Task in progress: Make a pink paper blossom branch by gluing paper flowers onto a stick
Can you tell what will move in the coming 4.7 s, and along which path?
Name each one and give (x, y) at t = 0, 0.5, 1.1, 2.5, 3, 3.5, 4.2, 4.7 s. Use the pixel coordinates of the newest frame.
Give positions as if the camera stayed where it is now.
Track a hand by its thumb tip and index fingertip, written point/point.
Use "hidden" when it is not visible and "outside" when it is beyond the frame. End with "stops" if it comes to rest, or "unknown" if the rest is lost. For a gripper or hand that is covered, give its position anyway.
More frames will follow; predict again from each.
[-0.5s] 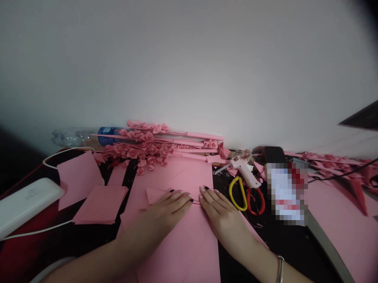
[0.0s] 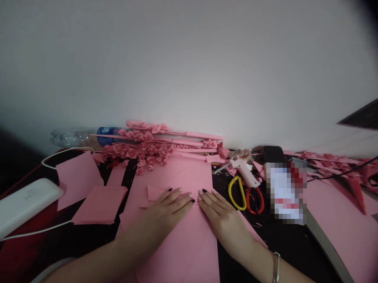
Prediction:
right hand: (209, 209)/(197, 199) (211, 212)/(198, 203) (208, 215)/(195, 206) (211, 221)/(194, 206) (209, 219)/(195, 203) (209, 221)/(194, 204) (206, 222)/(193, 204) (203, 221)/(191, 202)

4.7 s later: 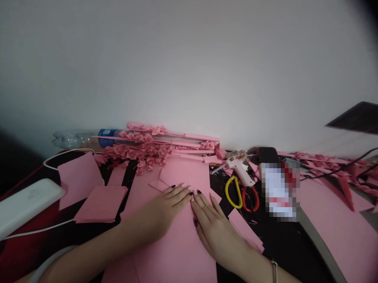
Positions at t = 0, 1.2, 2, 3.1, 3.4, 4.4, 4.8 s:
left hand: (167, 212)/(191, 197) (167, 214)/(190, 194) (166, 190)/(173, 176) (181, 208)/(190, 190) (171, 195)/(179, 178) (170, 189)/(175, 178) (170, 189)/(173, 193)
right hand: (201, 219)/(189, 201) (196, 219)/(188, 199) (197, 219)/(188, 200) (187, 226)/(189, 199) (199, 232)/(196, 207) (202, 199)/(204, 205) (200, 196)/(196, 200)

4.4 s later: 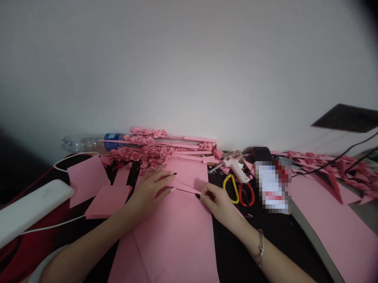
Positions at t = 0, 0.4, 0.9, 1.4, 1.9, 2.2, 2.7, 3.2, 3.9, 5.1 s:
folded pink paper piece: (183, 186) (184, 187) (183, 188) (183, 187) (184, 181) (181, 189) (188, 193) (185, 196) (185, 202) (180, 194)
left hand: (171, 186)/(176, 177) (171, 187)/(174, 191) (171, 186)/(174, 191) (173, 185)/(178, 187) (179, 184)/(173, 185) (180, 185)/(177, 200) (184, 196)/(177, 211) (182, 194)/(178, 216) (181, 202)/(174, 216) (172, 191)/(180, 196)
right hand: (202, 195)/(204, 201) (200, 193)/(196, 196) (195, 193)/(190, 193) (193, 193)/(187, 191) (196, 193)/(198, 197) (191, 203)/(196, 210) (202, 189)/(204, 185) (200, 188)/(205, 197) (192, 196)/(203, 200) (189, 190)/(189, 191)

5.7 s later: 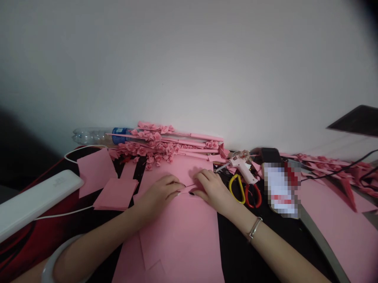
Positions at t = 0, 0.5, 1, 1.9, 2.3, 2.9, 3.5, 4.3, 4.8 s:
left hand: (180, 190)/(186, 191) (172, 208)/(192, 197) (171, 210)/(192, 199) (172, 208)/(191, 196) (172, 209)/(191, 195) (171, 208)/(190, 196) (160, 219)/(172, 196) unknown
right hand: (193, 191)/(193, 181) (203, 202)/(196, 191) (212, 190)/(208, 192) (208, 195)/(196, 185) (197, 212)/(195, 193) (195, 214)/(196, 196) (212, 208)/(205, 201) (194, 188)/(193, 189) (199, 202)/(189, 194)

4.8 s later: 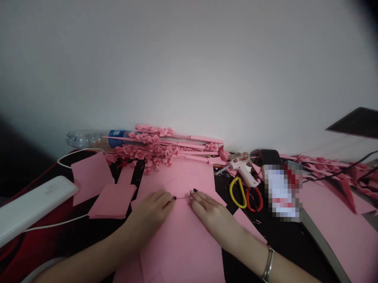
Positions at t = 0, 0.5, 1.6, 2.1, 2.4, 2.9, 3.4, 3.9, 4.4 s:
folded pink paper piece: (183, 200) (182, 200) (189, 197) (190, 190) (189, 191) (191, 205) (192, 210) (206, 203) (200, 192)
left hand: (165, 205)/(172, 208) (166, 226)/(184, 200) (177, 199)/(178, 201) (176, 190)/(182, 196) unknown
right hand: (199, 207)/(189, 199) (177, 225)/(180, 198) (203, 201)/(198, 197) (197, 189)/(197, 194) (197, 188)/(193, 193) (204, 201)/(209, 212) (200, 212)/(206, 227) (201, 190)/(204, 204) (194, 191)/(193, 197)

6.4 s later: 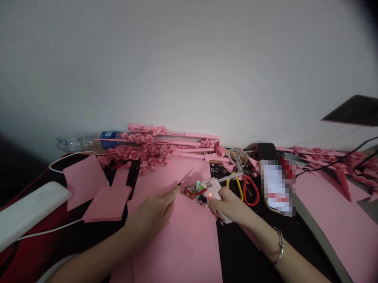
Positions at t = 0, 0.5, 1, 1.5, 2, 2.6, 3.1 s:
hot glue gun: (209, 190) (209, 190) (212, 187) (215, 183) (216, 181) (216, 180) (215, 184)
left hand: (169, 201)/(181, 185) (170, 202)/(181, 186) (170, 204)/(181, 187) (170, 206)/(181, 189) (170, 208)/(181, 191) stops
right hand: (204, 200)/(213, 210) (205, 200)/(208, 208) (207, 197)/(210, 205) (208, 192)/(214, 202) (209, 189)/(215, 201) (210, 186)/(216, 199) (210, 193)/(215, 204)

